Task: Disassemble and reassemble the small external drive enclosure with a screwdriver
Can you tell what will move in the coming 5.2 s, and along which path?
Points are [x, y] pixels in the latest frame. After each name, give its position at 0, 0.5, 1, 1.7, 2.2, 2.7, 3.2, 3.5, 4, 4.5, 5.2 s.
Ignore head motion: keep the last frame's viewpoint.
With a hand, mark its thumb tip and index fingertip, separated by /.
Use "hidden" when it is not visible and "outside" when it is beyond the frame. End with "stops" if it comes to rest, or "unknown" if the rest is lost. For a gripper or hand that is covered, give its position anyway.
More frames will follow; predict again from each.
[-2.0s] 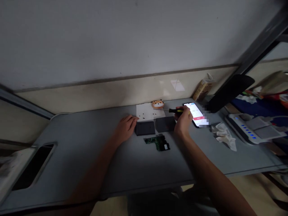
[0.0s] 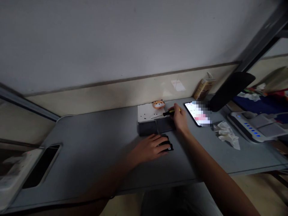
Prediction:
black and yellow screwdriver: [168, 113] [169, 113] [169, 114] [168, 114] [173, 109] [178, 137] [169, 147] [156, 117] [156, 128] [155, 129] [175, 113]
green circuit board: [164, 143] [164, 143] [164, 143] [164, 143] [164, 143] [164, 143] [162, 145] [148, 114] [148, 127] [148, 127] [152, 129]
left hand: [167, 152]/[168, 147] [161, 145]/[164, 141] [137, 121]/[139, 122] [137, 122]/[136, 125] [139, 124]/[136, 130] [138, 123]/[134, 130] [136, 126]/[135, 130] [136, 127]/[137, 126] [137, 126]/[139, 126] [137, 128]/[138, 128] [151, 132]/[152, 122]
right hand: [175, 99]/[169, 111] [175, 100]/[169, 111] [175, 101]/[169, 112] [175, 101]/[169, 112] [178, 99]/[175, 108] [169, 139]/[172, 137] [165, 152]/[163, 145] [152, 124]/[152, 117] [153, 132]/[151, 126] [151, 134]/[151, 127] [181, 101]/[170, 109]

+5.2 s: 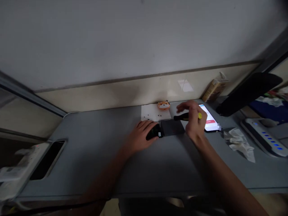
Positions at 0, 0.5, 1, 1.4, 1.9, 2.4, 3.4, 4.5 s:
black and yellow screwdriver: [182, 117] [173, 114] [176, 114] [178, 114] [177, 116] [171, 120] [168, 126] [171, 124]
left hand: [154, 134]/[156, 124] [156, 137]/[157, 125] [157, 137]/[156, 128] [157, 137]/[154, 131] [157, 136]/[155, 128] [152, 127]/[152, 128] [152, 131]/[151, 132] [152, 130]/[151, 132]
right hand: [189, 104]/[176, 112] [173, 105]/[172, 116] [186, 99]/[178, 111] [185, 99]/[178, 112] [185, 99]/[178, 113] [178, 102]/[172, 117] [169, 114]/[167, 128] [174, 110]/[170, 125]

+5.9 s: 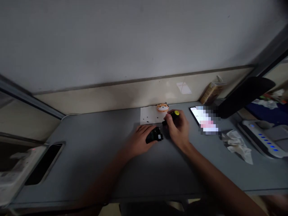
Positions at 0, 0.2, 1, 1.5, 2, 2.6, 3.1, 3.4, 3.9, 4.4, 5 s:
black and yellow screwdriver: [170, 118] [170, 119] [169, 120] [171, 119] [169, 120] [168, 120] [163, 122] [161, 123] [167, 121] [169, 120] [170, 120]
left hand: [155, 140]/[156, 127] [156, 140]/[157, 127] [156, 140]/[158, 129] [156, 140]/[157, 129] [156, 140]/[158, 129] [157, 140]/[157, 131] [157, 140]/[156, 135] [158, 140]/[156, 134] stops
right hand: [166, 115]/[167, 114] [167, 115]/[168, 115] [164, 116]/[166, 117] [167, 114]/[169, 116] [163, 116]/[165, 117] [162, 117]/[164, 118] [156, 122]/[159, 121] [153, 125]/[157, 122] [159, 117]/[162, 118] [166, 113]/[171, 118] [168, 113]/[174, 117]

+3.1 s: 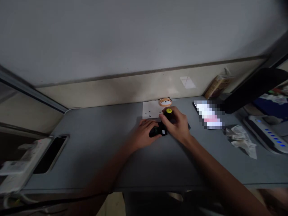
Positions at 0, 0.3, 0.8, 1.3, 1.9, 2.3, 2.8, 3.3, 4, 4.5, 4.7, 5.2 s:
black and yellow screwdriver: [167, 115] [164, 117] [171, 114] [173, 113] [174, 113] [172, 112] [175, 110] [176, 114] [173, 113] [176, 111] [174, 113] [174, 113]
right hand: [159, 115]/[162, 114] [156, 118]/[160, 116] [163, 110]/[165, 111] [171, 105]/[175, 112] [173, 105]/[178, 111] [180, 100]/[172, 106] [183, 97]/[171, 107] [180, 99]/[175, 107] [181, 99]/[171, 105] [184, 96]/[174, 105] [177, 102]/[177, 109] [180, 100]/[174, 107]

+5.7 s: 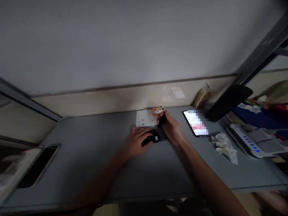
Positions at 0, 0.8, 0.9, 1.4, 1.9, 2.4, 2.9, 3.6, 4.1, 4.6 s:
black and yellow screwdriver: [162, 121] [162, 124] [162, 122] [162, 122] [167, 115] [166, 116] [165, 116] [162, 118] [158, 122] [159, 122]
left hand: [151, 140]/[153, 136] [152, 140]/[152, 136] [151, 140]/[152, 136] [151, 140]/[153, 136] [148, 137]/[151, 135] [140, 128]/[143, 127] [140, 127]/[142, 126] [140, 127]/[142, 126] [140, 127]/[142, 127] [135, 129]/[140, 125]
right hand: [166, 111]/[162, 116] [165, 112]/[163, 117] [167, 111]/[160, 115] [161, 115]/[161, 117] [166, 110]/[167, 113] [165, 110]/[165, 114] [164, 112]/[163, 115] [163, 112]/[162, 116] [158, 115]/[158, 120] [159, 115]/[158, 119]

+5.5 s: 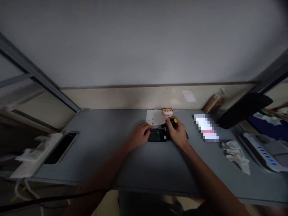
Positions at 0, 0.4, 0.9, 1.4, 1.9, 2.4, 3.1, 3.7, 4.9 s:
black and yellow screwdriver: [166, 124] [167, 124] [166, 124] [162, 122] [159, 118] stops
right hand: [166, 118]/[166, 122] [167, 117]/[167, 120] [165, 119]/[166, 122] [158, 117]/[162, 121] [154, 110]/[156, 113] [157, 110]/[163, 115] [162, 108]/[162, 113] [167, 106]/[159, 111] [164, 107]/[161, 113]

